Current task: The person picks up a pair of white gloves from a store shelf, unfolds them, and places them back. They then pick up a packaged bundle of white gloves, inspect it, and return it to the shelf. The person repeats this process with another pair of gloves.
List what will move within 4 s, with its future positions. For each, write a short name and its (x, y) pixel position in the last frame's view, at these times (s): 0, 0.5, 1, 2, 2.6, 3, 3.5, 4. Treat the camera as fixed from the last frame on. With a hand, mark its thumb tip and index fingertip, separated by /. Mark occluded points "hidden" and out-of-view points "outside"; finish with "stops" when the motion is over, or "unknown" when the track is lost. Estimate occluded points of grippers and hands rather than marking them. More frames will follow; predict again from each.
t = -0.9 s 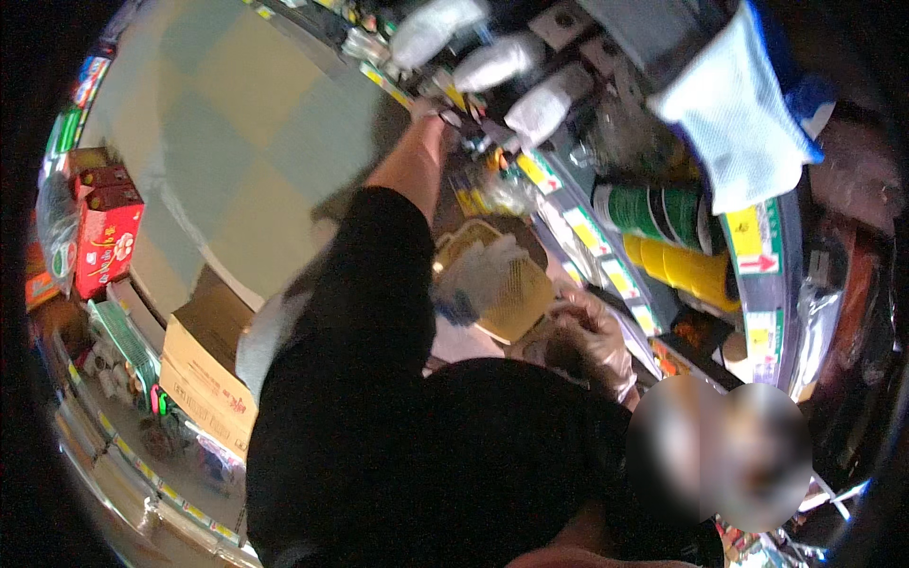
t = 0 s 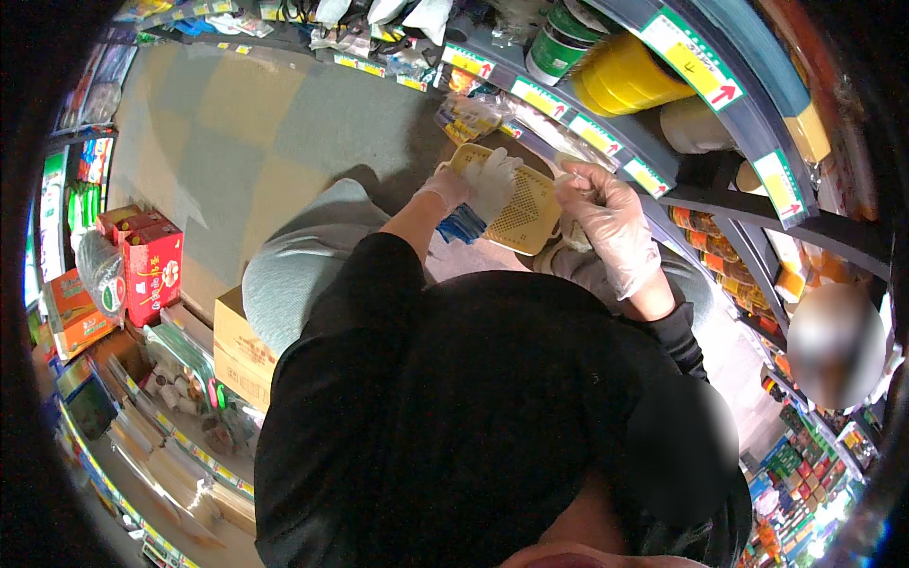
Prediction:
bundle of white gloves with blue cuffs: (483, 192) (487, 191) (495, 200) (707, 501) (718, 520) (697, 482) (711, 465) (715, 488)
beige cleaning rag: (572, 231) (579, 224) (580, 226) (572, 274) (577, 290) (584, 317) (581, 308) (583, 301)
left hand: (471, 185)/(458, 177) (483, 213)/(472, 208) (488, 211)/(479, 205) (565, 313)/(566, 222) (546, 301)/(575, 208) (517, 260)/(513, 176) (531, 270)/(533, 192) (587, 362)/(563, 222)
right hand: (561, 194)/(563, 169) (567, 198)/(567, 170) (566, 191)/(569, 162) (586, 235)/(556, 189) (596, 248)/(563, 199) (592, 280)/(557, 220) (602, 263)/(563, 209) (611, 232)/(572, 187)

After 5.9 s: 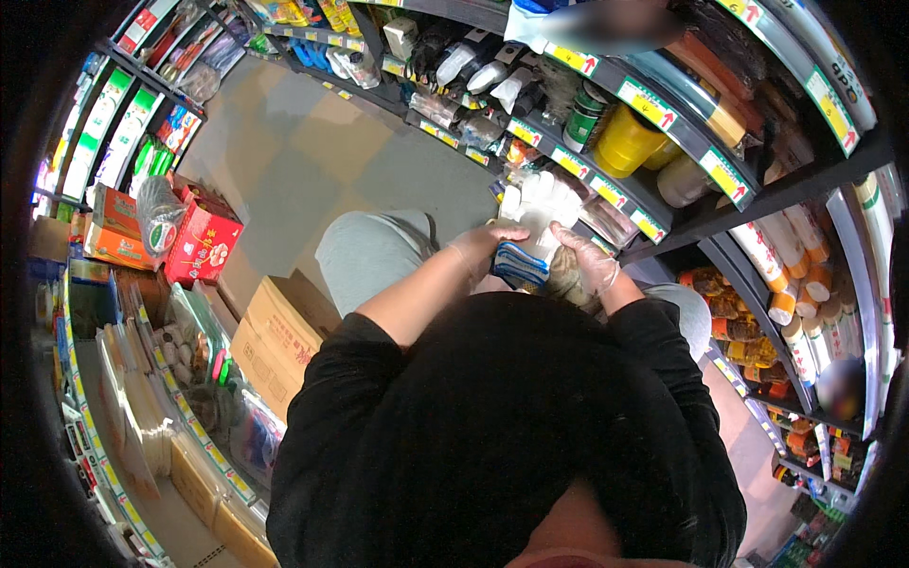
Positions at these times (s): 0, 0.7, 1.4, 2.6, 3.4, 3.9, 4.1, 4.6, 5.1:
bundle of white gloves with blue cuffs: (535, 224) (450, 146) (472, 150) hidden hidden hidden hidden hidden hidden
blue-coated white work gloves: (537, 21) (537, 21) (537, 21) (537, 21) (537, 21) (537, 21) (537, 21) (529, 3) (546, 181)
beige cleaning rag: (568, 277) (557, 277) hidden hidden hidden hidden hidden hidden (569, 251)
left hand: (529, 230)/(531, 238) (452, 144)/(453, 149) (468, 135)/(471, 140) (475, 130)/(469, 132) (492, 151)/(486, 156) (454, 90)/(465, 99) (483, 36)/(491, 61) (484, 3)/outside (491, 187)/(512, 166)
right hand: (556, 227)/(543, 229) (534, 252)/(533, 247) (534, 269)/(548, 241) (551, 256)/(557, 233) (543, 249)/(549, 222) (531, 241)/(539, 215) (533, 243)/(540, 214) (545, 230)/(546, 217) (577, 209)/(558, 199)

